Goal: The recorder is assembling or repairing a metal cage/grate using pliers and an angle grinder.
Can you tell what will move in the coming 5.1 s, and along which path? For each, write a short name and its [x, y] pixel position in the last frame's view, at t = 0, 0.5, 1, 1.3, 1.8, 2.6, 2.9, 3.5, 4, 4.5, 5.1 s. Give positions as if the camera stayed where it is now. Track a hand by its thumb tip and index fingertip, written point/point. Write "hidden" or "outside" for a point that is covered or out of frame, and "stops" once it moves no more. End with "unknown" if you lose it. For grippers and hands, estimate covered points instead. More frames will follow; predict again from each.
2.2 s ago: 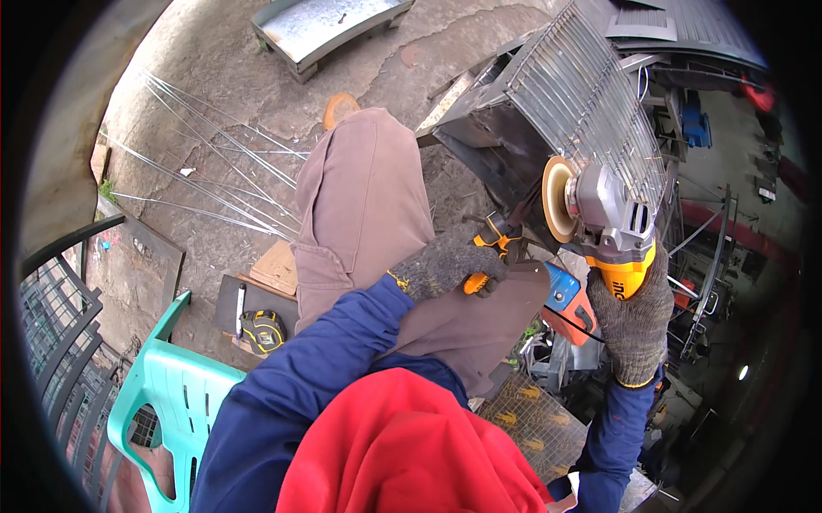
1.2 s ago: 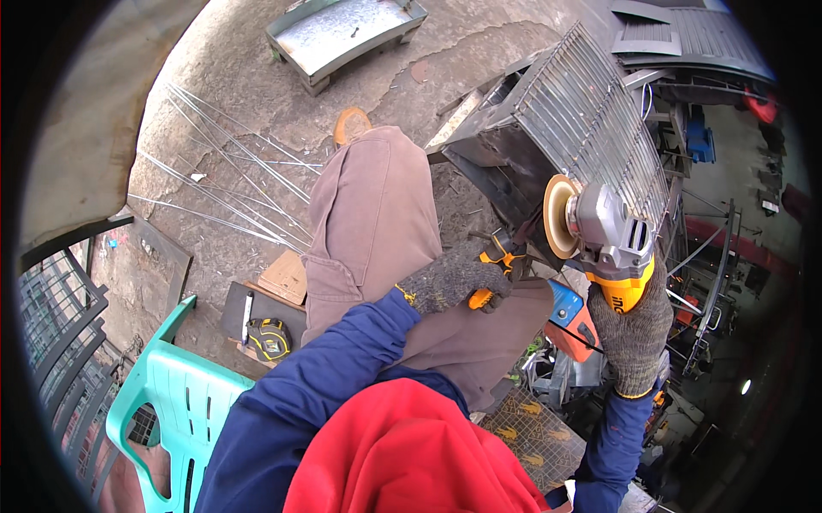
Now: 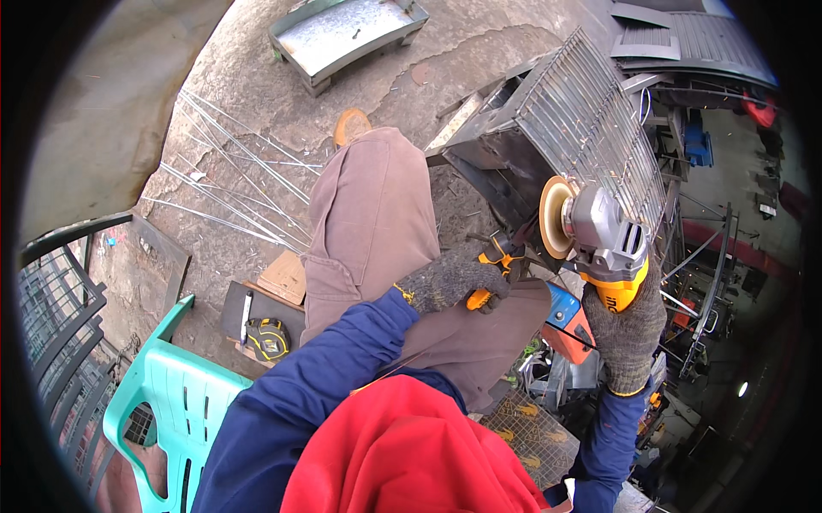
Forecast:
yellow and black angle grinder: [613, 264] [615, 265] [642, 295] [619, 357] [565, 387] [562, 386] [569, 386] [574, 380] [571, 384] [579, 390] [576, 393]
long-nose pliers with yellow and black handles: [500, 254] [499, 255] [499, 255] [488, 271] [497, 252] [492, 323] [307, 266] [236, 315] [255, 330] stops
left hand: [505, 286]/[505, 285] [505, 286]/[506, 282] [505, 288]/[515, 266] [497, 312]/[502, 284] [471, 266]/[447, 249] [465, 335]/[464, 290] [270, 258]/[244, 227] [235, 314]/[224, 311] [218, 274]/[205, 250] [510, 430]/[525, 398] [504, 419]/[514, 383]
right hand: [588, 287]/[645, 240] [589, 288]/[644, 242] [605, 313]/[637, 291] [592, 360]/[615, 342] [551, 391]/[567, 380] [553, 389]/[555, 381] [561, 387]/[561, 376] [569, 380]/[564, 368] [569, 387]/[572, 372] [578, 397]/[583, 372] [579, 397]/[579, 375]

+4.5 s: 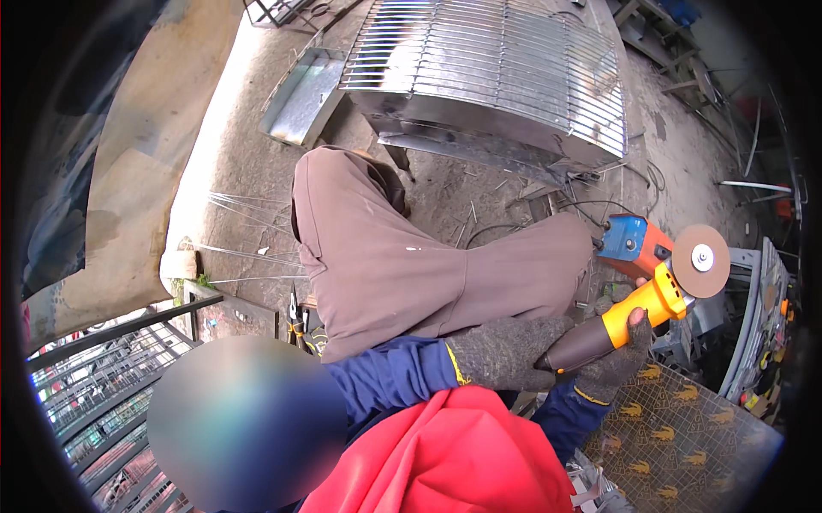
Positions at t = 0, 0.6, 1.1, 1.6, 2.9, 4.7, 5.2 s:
yellow and black angle grinder: [645, 308] [642, 313] [617, 307] [618, 335] [615, 340] hidden hidden
wire grill grate with loop handle: [495, 64] [495, 64] [495, 64] [495, 64] [538, 115] [549, 46] [526, 39]
left hand: [554, 381]/[569, 337] [550, 370]/[558, 325] [578, 376]/[584, 315] [536, 86]/[522, 63] [451, 104]/[450, 70] outside outside
right hand: [640, 316]/[646, 285] [639, 314]/[643, 290] [611, 319]/[618, 284] [601, 347]/[609, 318] [597, 345]/[606, 321] unknown

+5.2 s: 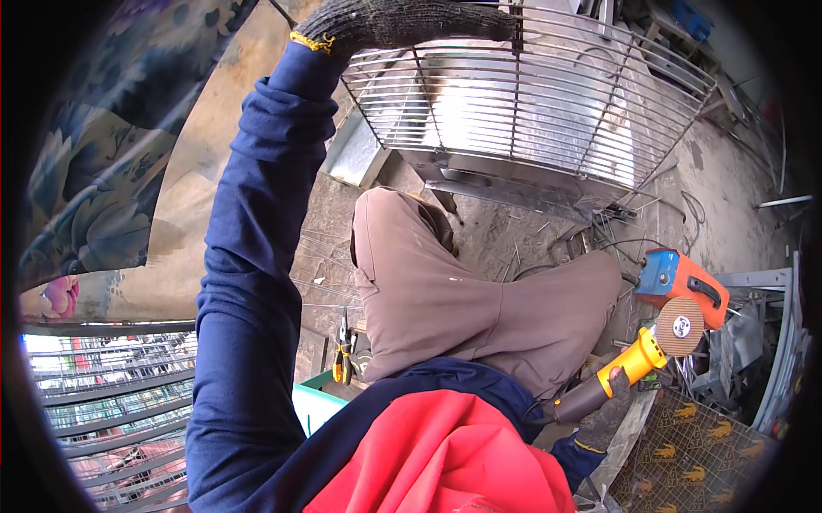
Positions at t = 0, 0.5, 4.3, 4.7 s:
wire grill grate with loop handle: [516, 100] [537, 117] [528, 101] [522, 121]
left hand: [510, 30]/[486, 21] [505, 62]/[496, 51] [454, 70]/[394, 43] [424, 106]/[384, 71]

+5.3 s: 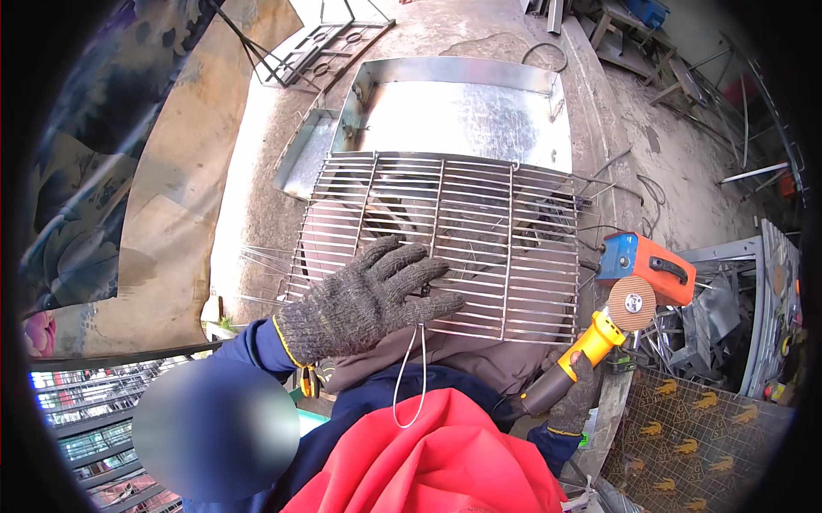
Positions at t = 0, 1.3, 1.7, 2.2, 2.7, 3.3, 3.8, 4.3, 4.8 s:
yellow and black angle grinder: [592, 345] [592, 341] [591, 341] [588, 338] [585, 335] [624, 345] [703, 380] [663, 408] [623, 398]
wire grill grate with loop handle: [437, 244] [442, 79] [434, 103] stops
left hand: [403, 308]/[459, 295] [399, 17]/outside outside [358, 102]/[346, 93] [375, 103]/[351, 76] [485, 130]/[472, 88] [477, 121]/[474, 87] [464, 124]/[473, 107] [453, 108]/[460, 85]
right hand: [584, 353]/[578, 344] [577, 352]/[583, 334] [576, 349]/[581, 333] [573, 350]/[577, 333] [566, 349]/[574, 335] [609, 350]/[615, 331] [697, 368]/[704, 361] [666, 393]/[665, 391] [637, 394]/[631, 388]

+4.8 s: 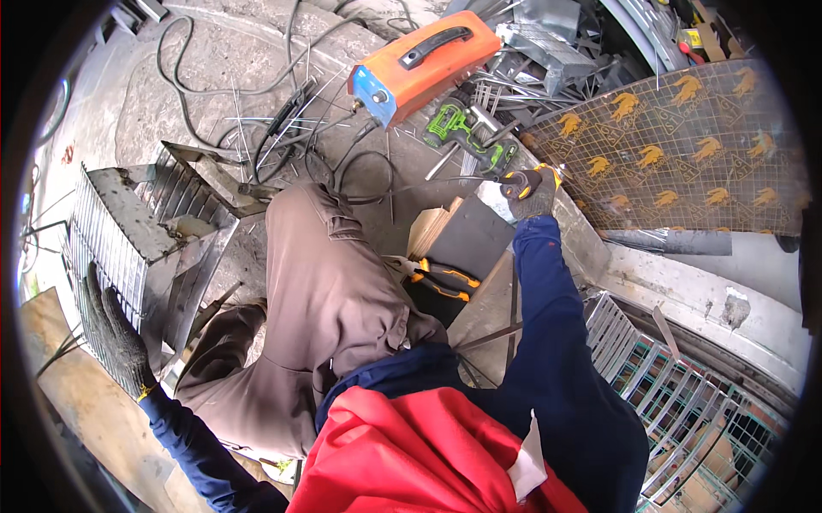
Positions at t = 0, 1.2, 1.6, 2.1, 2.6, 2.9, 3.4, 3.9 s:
yellow and black angle grinder: [537, 181] [529, 172] [531, 173] [544, 159] stops
wire grill grate with loop handle: [103, 276] [103, 276] [103, 276] [103, 276] [103, 276] [120, 286] [135, 280] [131, 282]
left hand: [107, 291]/[92, 266] [103, 306]/[87, 281] [104, 302]/[87, 281] [120, 272]/[96, 256] [96, 294]/[99, 260] [95, 354]/[95, 339] [129, 327]/[141, 306] [126, 333]/[122, 314]
right hand: [545, 166]/[533, 166] [511, 172]/[526, 182] [500, 186]/[520, 184] [484, 114]/[507, 104] [102, 170]/[129, 135] [99, 200]/[126, 151] [99, 223]/[134, 192] [100, 205]/[134, 192]

